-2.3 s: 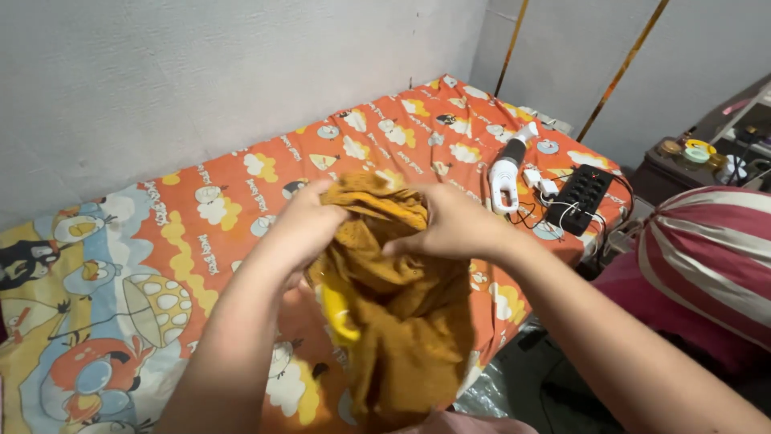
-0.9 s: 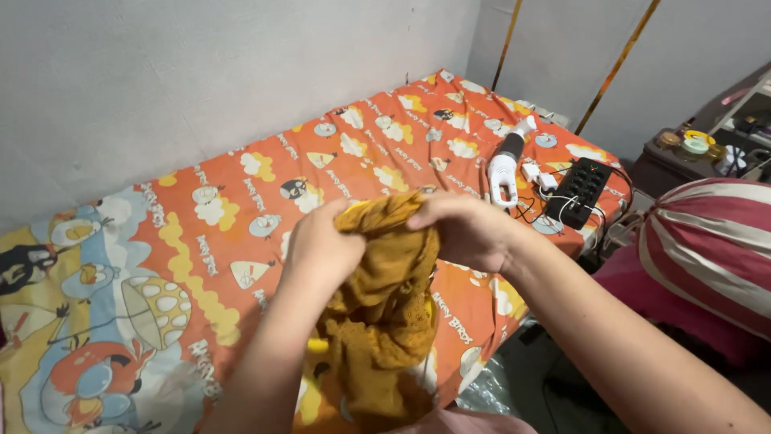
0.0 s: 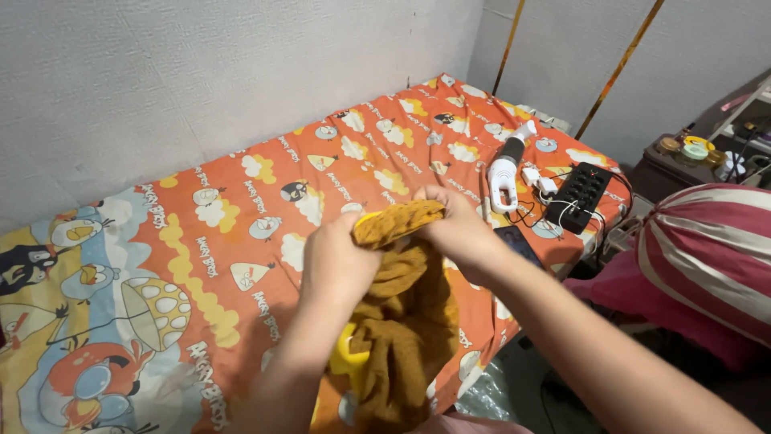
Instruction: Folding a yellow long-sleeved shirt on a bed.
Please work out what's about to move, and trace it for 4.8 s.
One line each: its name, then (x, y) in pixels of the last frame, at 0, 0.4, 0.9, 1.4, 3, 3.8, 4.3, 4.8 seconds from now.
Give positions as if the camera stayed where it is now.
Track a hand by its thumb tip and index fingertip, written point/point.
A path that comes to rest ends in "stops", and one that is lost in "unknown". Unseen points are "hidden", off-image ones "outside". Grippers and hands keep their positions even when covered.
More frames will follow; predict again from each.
mustard yellow long-sleeved shirt: (392, 307) (397, 313) (397, 319) (395, 311) (390, 303) (414, 254) (479, 207) (470, 140)
left hand: (380, 247)/(370, 227) (387, 243)/(382, 222) (382, 245)/(382, 224) (397, 249)/(390, 238) (381, 226)/(398, 223) (380, 249)/(373, 241) (496, 164)/(466, 133) (395, 137)/(405, 134)
right hand: (404, 235)/(411, 224) (417, 247)/(407, 226) (408, 252)/(404, 231) (411, 235)/(401, 221) (663, 42)/(628, 51) (615, 25)/(619, 26) (504, 141)/(479, 139) (522, 62)/(508, 72)

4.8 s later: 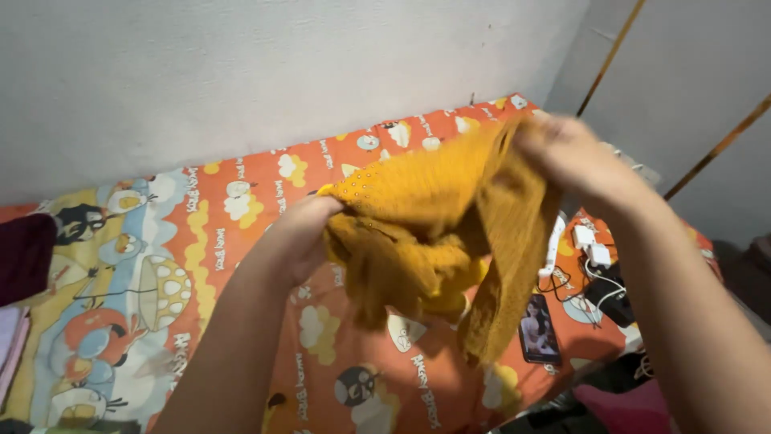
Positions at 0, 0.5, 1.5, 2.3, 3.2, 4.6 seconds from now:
mustard yellow long-sleeved shirt: (434, 223) (368, 309) (315, 299) (316, 273) (342, 189) (376, 233)
left hand: (340, 204)/(360, 199) (361, 265)/(359, 240) (312, 246)/(328, 230) (313, 184)/(352, 196) (247, 151)/(275, 152) (341, 174)/(337, 188)
right hand: (516, 140)/(506, 145) (427, 246)/(415, 228) (341, 257)/(338, 243) (398, 190)/(396, 211) (603, 135)/(584, 125) (448, 233)/(450, 232)

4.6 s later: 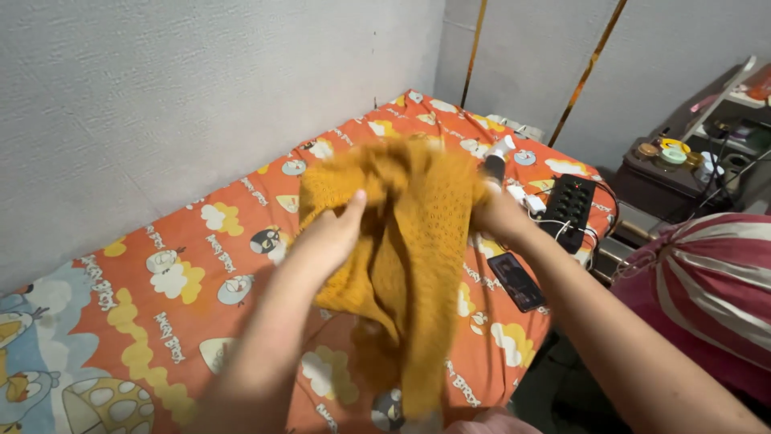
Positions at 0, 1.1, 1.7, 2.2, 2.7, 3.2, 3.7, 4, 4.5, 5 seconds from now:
mustard yellow long-sleeved shirt: (398, 241) (367, 270) (353, 255) (384, 278) (407, 278) (403, 288) (402, 301) (393, 304) stops
left hand: (358, 191)/(340, 211) (330, 189)/(294, 190) (357, 133)/(370, 143) (321, 277)/(321, 266) (338, 226)/(351, 203) (367, 202)/(371, 192) (376, 235)/(366, 222) (363, 193)/(363, 187) (391, 182)/(395, 189) (398, 185)/(395, 182)
right hand: (463, 218)/(459, 217) (478, 190)/(459, 215) (392, 164)/(385, 135) (406, 132)/(422, 153) (470, 129)/(452, 127) (434, 163)/(436, 171) (434, 158)/(421, 161) (422, 172)/(413, 168) (410, 179)/(409, 165) (412, 175)/(409, 165)

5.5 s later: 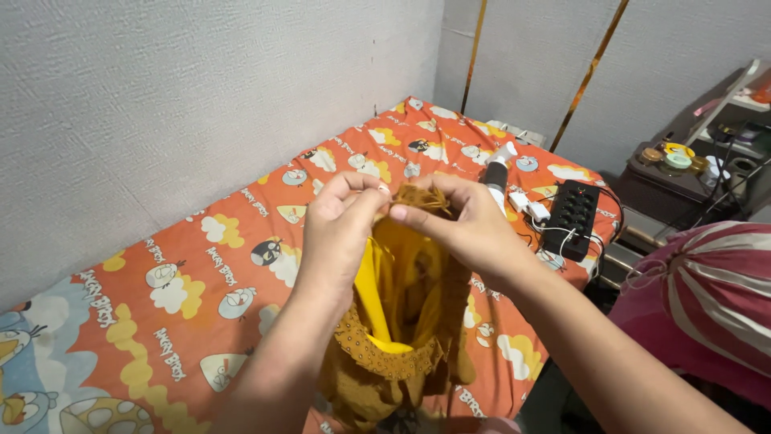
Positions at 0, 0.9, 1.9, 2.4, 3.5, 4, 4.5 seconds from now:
mustard yellow long-sleeved shirt: (398, 325) (399, 335) (401, 328) (403, 326) (399, 322) (400, 271) (354, 242)
left hand: (381, 193)/(381, 188) (359, 198)/(372, 199) (381, 219)/(379, 206) (384, 229)/(391, 218) (360, 215)/(356, 197) (298, 236)/(292, 212) (268, 129)/(282, 148)
right hand: (401, 211)/(399, 205) (409, 214)/(387, 213) (410, 210)/(396, 207) (412, 233)/(408, 223) (415, 231)/(414, 205) (499, 135)/(499, 122) (454, 159)/(447, 140)

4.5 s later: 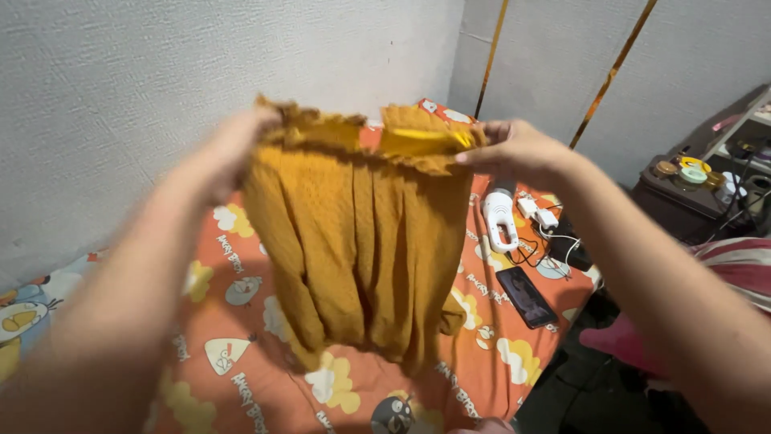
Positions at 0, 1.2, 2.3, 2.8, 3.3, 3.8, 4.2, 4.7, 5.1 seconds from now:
mustard yellow long-sleeved shirt: (359, 235) (419, 238) (352, 181) (344, 204) (378, 270) (383, 153) (398, 41) (360, 284) (350, 333)
left hand: (282, 121)/(294, 140) (319, 158)/(326, 150) (201, 4)/outside (212, 29)/(214, 36) (281, 213)/(273, 214) (280, 42)/(273, 43) outside (241, 342)/(240, 338) (320, 433)/(306, 409)
right hand: (462, 159)/(457, 141) (527, 97)/(527, 77) (498, 66)/(495, 74) (519, 47)/(484, 63) (465, 159)/(464, 165) (466, 22)/(463, 27) outside (387, 369)/(379, 365) (396, 426)/(380, 404)

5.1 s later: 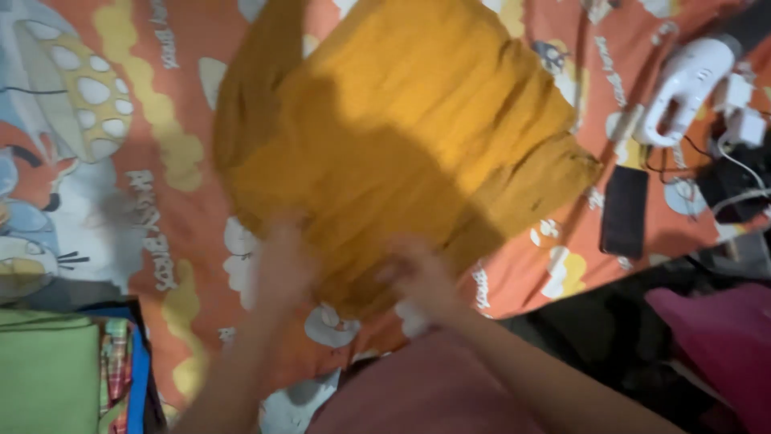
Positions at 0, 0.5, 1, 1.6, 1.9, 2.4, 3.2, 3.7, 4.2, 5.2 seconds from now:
mustard yellow long-sleeved shirt: (392, 151) (393, 172) (374, 170) (369, 197) (374, 201) (394, 152) outside outside (203, 89) (364, 65)
left hand: (309, 248)/(301, 215) (382, 327)/(374, 287) (340, 296)/(327, 290) (312, 361)/(298, 354) (272, 387)/(260, 371) outside unknown
right hand: (397, 280)/(390, 249) (560, 210)/(558, 208) (477, 105)/(469, 94) (511, 181)/(494, 156) (540, 238)/(528, 213) outside outside/(588, 13) (529, 57)/(461, 81) outside (680, 139)/(664, 138)

